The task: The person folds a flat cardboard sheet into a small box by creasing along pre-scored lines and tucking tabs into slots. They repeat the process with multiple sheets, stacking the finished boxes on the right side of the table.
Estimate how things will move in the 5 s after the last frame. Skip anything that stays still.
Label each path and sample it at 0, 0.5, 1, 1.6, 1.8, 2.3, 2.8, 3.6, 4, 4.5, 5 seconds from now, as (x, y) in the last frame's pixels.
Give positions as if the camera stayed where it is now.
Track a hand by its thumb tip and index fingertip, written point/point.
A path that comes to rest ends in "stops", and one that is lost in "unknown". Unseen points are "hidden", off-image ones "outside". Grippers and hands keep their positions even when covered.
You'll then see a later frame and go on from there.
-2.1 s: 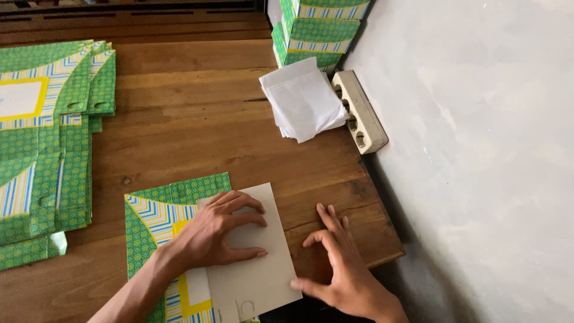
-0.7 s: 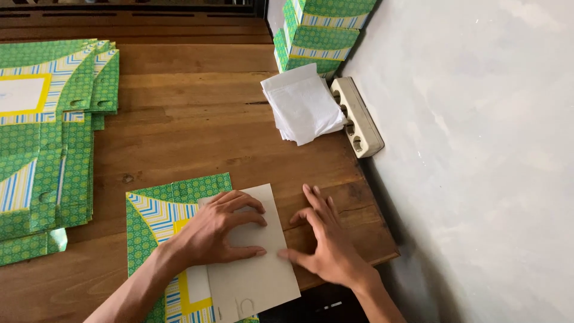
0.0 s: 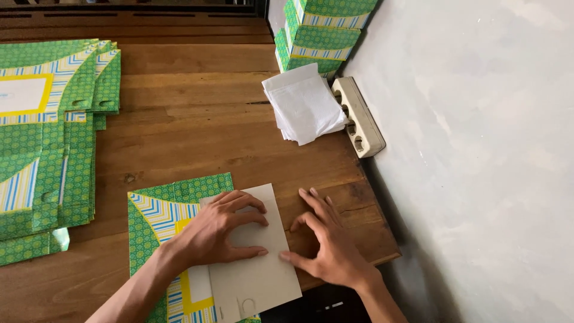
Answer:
green patterned cardboard box blank: (213, 256) (210, 257) (207, 267) (265, 244) (318, 234) (211, 233) (213, 234) (214, 236) (210, 234) (207, 231) (214, 232)
left hand: (268, 251)/(264, 227) (261, 259)/(230, 207) (248, 268)/(202, 216) (271, 275)/(263, 208) (246, 315)/(228, 234) (84, 274)/(59, 224) (111, 264)/(85, 224) (176, 267)/(142, 230) (226, 271)/(206, 230) (225, 265)/(204, 227) (228, 268)/(207, 228)
right hand: (281, 256)/(295, 235) (273, 207)/(289, 208) (275, 259)/(290, 248) (339, 215)/(345, 223) (351, 218)/(346, 218) (339, 215)/(337, 201) (309, 222)/(311, 211) (307, 221)/(312, 190) (279, 228)/(278, 196) (278, 228)/(279, 196) (284, 227)/(287, 197)

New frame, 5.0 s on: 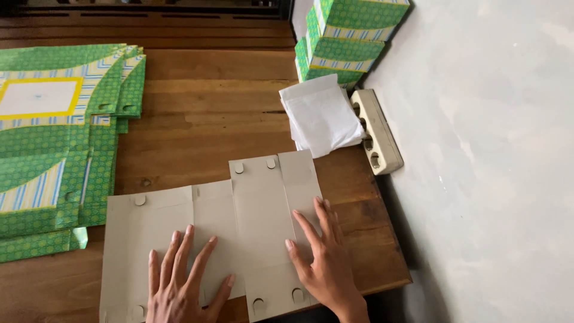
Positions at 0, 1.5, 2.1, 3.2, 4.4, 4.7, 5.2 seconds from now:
green patterned cardboard box blank: (220, 242) (219, 237) (215, 246) (235, 228) (228, 252) (229, 249) (203, 255)
left hand: (232, 279)/(214, 238) (238, 278)/(212, 233) (224, 281)/(197, 248) (228, 230)/(209, 194) (283, 302)/(271, 242) (179, 274)/(134, 251) (86, 292)/(56, 272)
right hand: (289, 243)/(294, 212) (293, 236)/(296, 206) (289, 244)/(293, 212) (290, 320)/(299, 275) (314, 258)/(317, 258) (346, 273)/(334, 268) (301, 322)/(296, 267)

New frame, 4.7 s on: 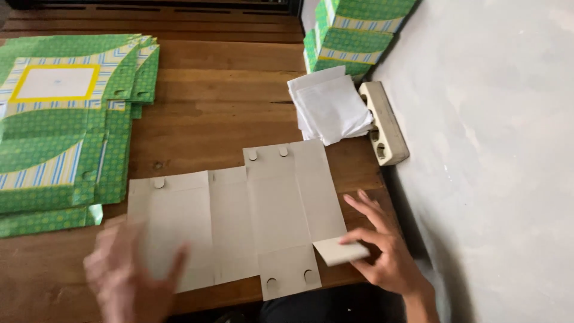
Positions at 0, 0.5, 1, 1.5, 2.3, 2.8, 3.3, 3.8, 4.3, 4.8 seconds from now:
green patterned cardboard box blank: (238, 226) (213, 230) (278, 214) (309, 215) (265, 221) (258, 214) (254, 221) stops
left hand: (189, 248)/(147, 224) (104, 256)/(77, 237) (325, 251)/(325, 216) (273, 233)/(274, 183) (159, 211)/(185, 201) (295, 246)/(295, 187) (309, 235)/(300, 177) (301, 232)/(298, 174) (299, 231)/(299, 181) (297, 231)/(298, 181)
right hand: (350, 253)/(339, 248) (305, 299)/(301, 246) (360, 230)/(323, 207) (359, 230)/(357, 208) (337, 221)/(324, 204) (312, 219)/(318, 198) (323, 211)/(332, 209) (318, 240)/(335, 234) (307, 184)/(324, 181) (306, 212)/(326, 208)

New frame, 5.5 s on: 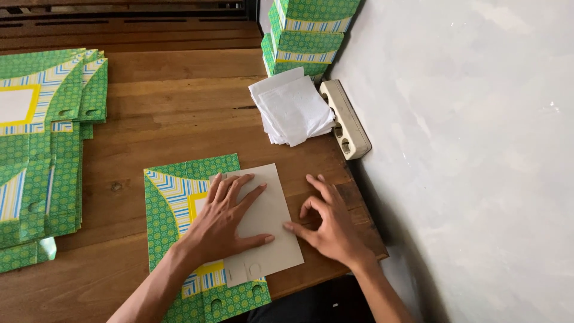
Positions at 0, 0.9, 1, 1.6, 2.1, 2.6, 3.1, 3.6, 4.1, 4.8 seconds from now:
green patterned cardboard box blank: (222, 233) (221, 233) (222, 232) (223, 234) (223, 234) (223, 237) (223, 238) (250, 268) (159, 243) (194, 213)
left hand: (273, 237)/(267, 183) (271, 237)/(264, 188) (270, 230)/(260, 184) (265, 227)/(256, 183) (256, 247)/(251, 187) (252, 221)/(220, 183) (238, 193)/(224, 161) (209, 241)/(217, 201) (18, 212)/outside (132, 195)/(121, 157)
right hand: (285, 227)/(305, 222) (272, 206)/(284, 194) (280, 221)/(286, 207) (285, 220)/(290, 204) (280, 183)/(286, 174) (297, 219)/(303, 192) (306, 209)/(306, 189) (319, 206)/(305, 182) (275, 210)/(264, 206) (274, 164)/(273, 162)

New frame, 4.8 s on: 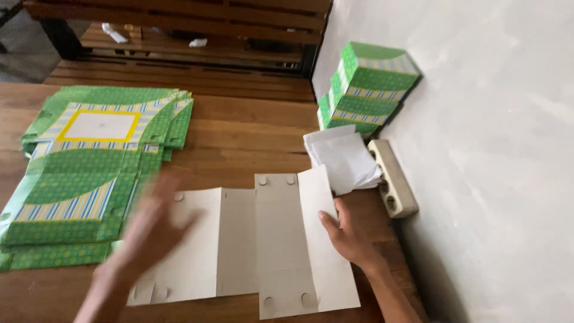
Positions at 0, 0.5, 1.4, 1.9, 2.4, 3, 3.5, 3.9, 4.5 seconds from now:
left hand: (197, 217)/(198, 183) (285, 297)/(296, 229) (283, 302)/(298, 231) (288, 260)/(300, 240) (287, 255)/(304, 240) (293, 268)/(309, 262) (294, 271)/(311, 265) (294, 275)/(309, 270) (300, 291)/(312, 277)
right hand: (323, 210)/(320, 208) (356, 290)/(337, 280) (305, 266)/(305, 264) (305, 278)/(308, 257) (320, 299)/(312, 290) (314, 283)/(312, 285) (312, 281)/(314, 284) (314, 281)/(314, 284) (322, 280)/(318, 276)

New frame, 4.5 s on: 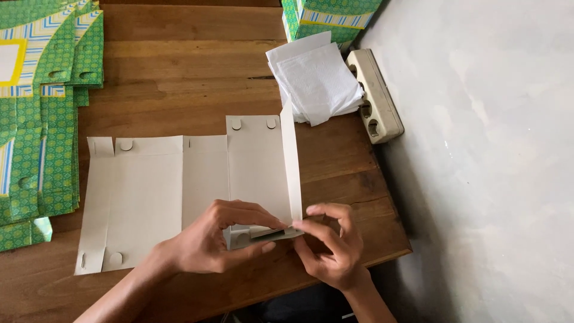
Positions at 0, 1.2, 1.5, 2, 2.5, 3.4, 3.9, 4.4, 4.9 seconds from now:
green patterned cardboard box blank: (202, 196) (197, 191) (196, 190) (201, 191) (202, 167) (169, 186) (177, 189) (232, 185) (240, 177)
left hand: (275, 250)/(288, 230) (271, 246)/(283, 233) (270, 242)/(281, 232) (256, 249)/(284, 240) (193, 230)/(217, 219) (109, 143)/(163, 159) (68, 152)/(107, 135) (103, 195)/(139, 173) (178, 207)/(168, 200)
right hand: (301, 227)/(296, 225) (285, 232)/(288, 231) (283, 236)/(287, 229) (307, 148)/(304, 121) (288, 190)/(281, 183) (239, 219)/(199, 201) (204, 245)/(181, 208) (229, 234)/(236, 189) (233, 184)/(231, 160)

